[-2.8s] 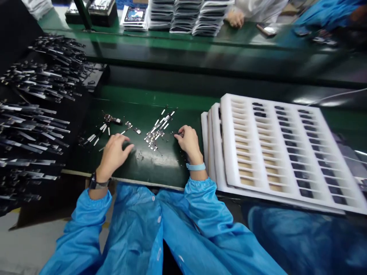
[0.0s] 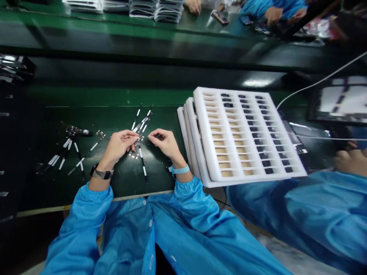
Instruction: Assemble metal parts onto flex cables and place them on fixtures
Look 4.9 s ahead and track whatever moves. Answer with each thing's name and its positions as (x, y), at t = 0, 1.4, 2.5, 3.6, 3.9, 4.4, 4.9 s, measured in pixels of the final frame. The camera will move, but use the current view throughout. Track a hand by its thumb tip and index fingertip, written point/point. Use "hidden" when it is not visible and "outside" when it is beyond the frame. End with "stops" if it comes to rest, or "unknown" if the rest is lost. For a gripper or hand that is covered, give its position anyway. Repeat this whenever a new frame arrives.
black flex cable with white strips: (142, 160) (132, 165) (134, 159) (136, 163) (135, 164) stops
small black oval part: (158, 137) (150, 141) (151, 140) (152, 143) stops
left hand: (141, 138)/(139, 137) (141, 141)/(142, 144) (140, 138)/(137, 135) (142, 142)/(142, 140) (142, 144)/(142, 141) (143, 146)/(142, 141) (145, 146)/(139, 144)
right hand: (148, 137)/(149, 139) (142, 143)/(140, 142) (142, 140)/(140, 141) (141, 144)/(142, 147) (140, 145)/(143, 148) (140, 149)/(142, 148) (141, 149)/(143, 148)

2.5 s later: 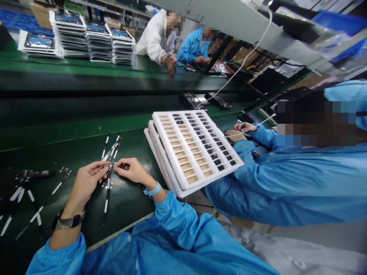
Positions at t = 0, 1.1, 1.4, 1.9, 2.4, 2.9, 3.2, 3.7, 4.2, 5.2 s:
black flex cable with white strips: (108, 191) (110, 195) (109, 197) (107, 199) (108, 200) (102, 201) (101, 200) (61, 200) (57, 208) hidden
black flex cable with white strips: hidden hidden hidden hidden hidden hidden hidden hidden (107, 163) (119, 192)
small black oval part: (123, 167) (125, 170) (124, 171) (124, 172) (124, 172) (120, 174) (110, 178) (80, 177) hidden hidden
left hand: (111, 168)/(109, 164) (114, 171)/(114, 168) (114, 173)/(114, 170) (115, 175)/(114, 169) (116, 175)/(111, 173) (112, 176)/(108, 173) (109, 175)/(106, 173) (67, 178)/(68, 175) (105, 174)/(100, 172) (101, 186)/(100, 176)
right hand: (114, 169)/(113, 170) (113, 174)/(116, 176) (112, 175)/(116, 177) (112, 179)/(116, 177) (113, 179)/(117, 177) (111, 181)/(113, 177) (111, 177)/(113, 174) (114, 169)/(120, 168) (114, 170)/(118, 170) (122, 161)/(125, 162)

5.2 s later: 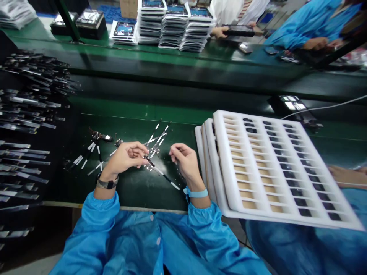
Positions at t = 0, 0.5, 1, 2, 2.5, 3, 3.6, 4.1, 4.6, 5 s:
black flex cable with white strips: (163, 174) (148, 182) (147, 185) (146, 185) (142, 177) (113, 165) (115, 168) (117, 171) hidden hidden
black flex cable with white strips: hidden hidden hidden hidden hidden hidden (153, 140) (136, 136) (151, 162) (155, 179)
left hand: (149, 162)/(149, 153) (154, 163)/(154, 163) (155, 167)/(152, 165) (155, 167)/(151, 164) (150, 157)/(145, 156) (116, 143)/(115, 141) (144, 152)/(144, 147) (130, 141)/(126, 133) (151, 158)/(151, 154) (159, 160)/(155, 160)
right hand: (170, 148)/(170, 150) (154, 166)/(156, 167) (153, 170)/(156, 170) (152, 167)/(154, 166) (153, 163)/(151, 159) (158, 154)/(160, 156) (159, 153)/(161, 156) (161, 153)/(161, 155) (161, 153)/(161, 156) (158, 156)/(159, 158)

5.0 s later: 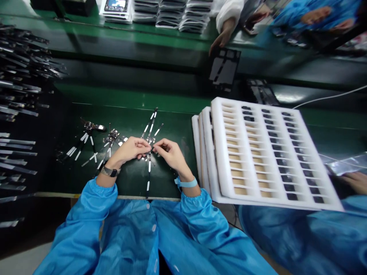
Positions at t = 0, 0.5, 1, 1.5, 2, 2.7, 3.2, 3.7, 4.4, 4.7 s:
black flex cable with white strips: (149, 170) (150, 169) (155, 164) (146, 170) (143, 173) (143, 173) (142, 173) (159, 166) (196, 77) (184, 82)
left hand: (153, 151)/(150, 151) (154, 147)/(149, 150) (149, 147)/(148, 143) (150, 150)/(149, 149) (148, 151)/(149, 151) (150, 153)/(150, 153) (150, 154)/(150, 152) (148, 146)/(147, 143) (177, 89)/(178, 90) (163, 91)/(162, 90)
right hand: (152, 147)/(153, 149) (152, 147)/(149, 148) (151, 149)/(152, 150) (150, 152)/(150, 153) (150, 154)/(149, 156) (148, 156)/(151, 158) (149, 157)/(151, 158) (155, 143)/(154, 143) (172, 131)/(169, 133) (173, 132)/(170, 134)

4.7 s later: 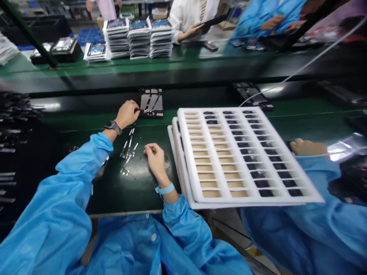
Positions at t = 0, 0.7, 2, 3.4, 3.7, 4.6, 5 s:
black flex cable with white strips: (131, 156) (131, 156) (131, 156) (131, 156) (132, 158) (110, 172) (133, 169)
small black oval part: hidden hidden (233, 115) (222, 140) (163, 152) (140, 158) (140, 157)
left hand: (138, 112)/(139, 111) (101, 162)/(102, 154) (96, 177)/(104, 172) (122, 171)/(120, 166) (128, 176)/(126, 171) (91, 158)/(90, 153) (126, 155)/(126, 151)
right hand: (147, 147)/(146, 149) (160, 168)/(158, 163) (230, 121)/(222, 119) (226, 141)/(227, 138) (157, 155)/(163, 148) (136, 151)/(138, 153) (133, 156)/(137, 156)

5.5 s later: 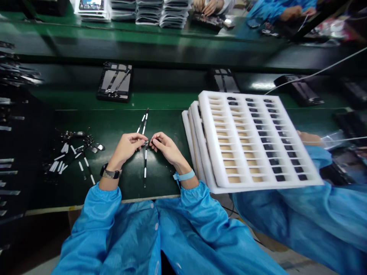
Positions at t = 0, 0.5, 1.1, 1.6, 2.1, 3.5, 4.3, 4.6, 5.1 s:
black flex cable with white strips: (146, 161) (147, 164) (140, 165) (137, 167) (138, 166) (141, 167) (140, 168) stops
small black oval part: (155, 142) (157, 143) (157, 145) (157, 148) (156, 147) (157, 148) (156, 149) stops
left hand: (147, 142)/(147, 141) (150, 143)/(152, 142) (150, 144)/(147, 148) (149, 147)/(146, 149) (150, 144)/(148, 147) (150, 149)/(148, 145) (149, 151)/(147, 147) stops
right hand: (152, 140)/(153, 140) (149, 142)/(151, 145) (148, 145)/(149, 148) (147, 149)/(149, 151) (149, 143)/(151, 146) (148, 150)/(151, 151) (147, 151)/(150, 153) stops

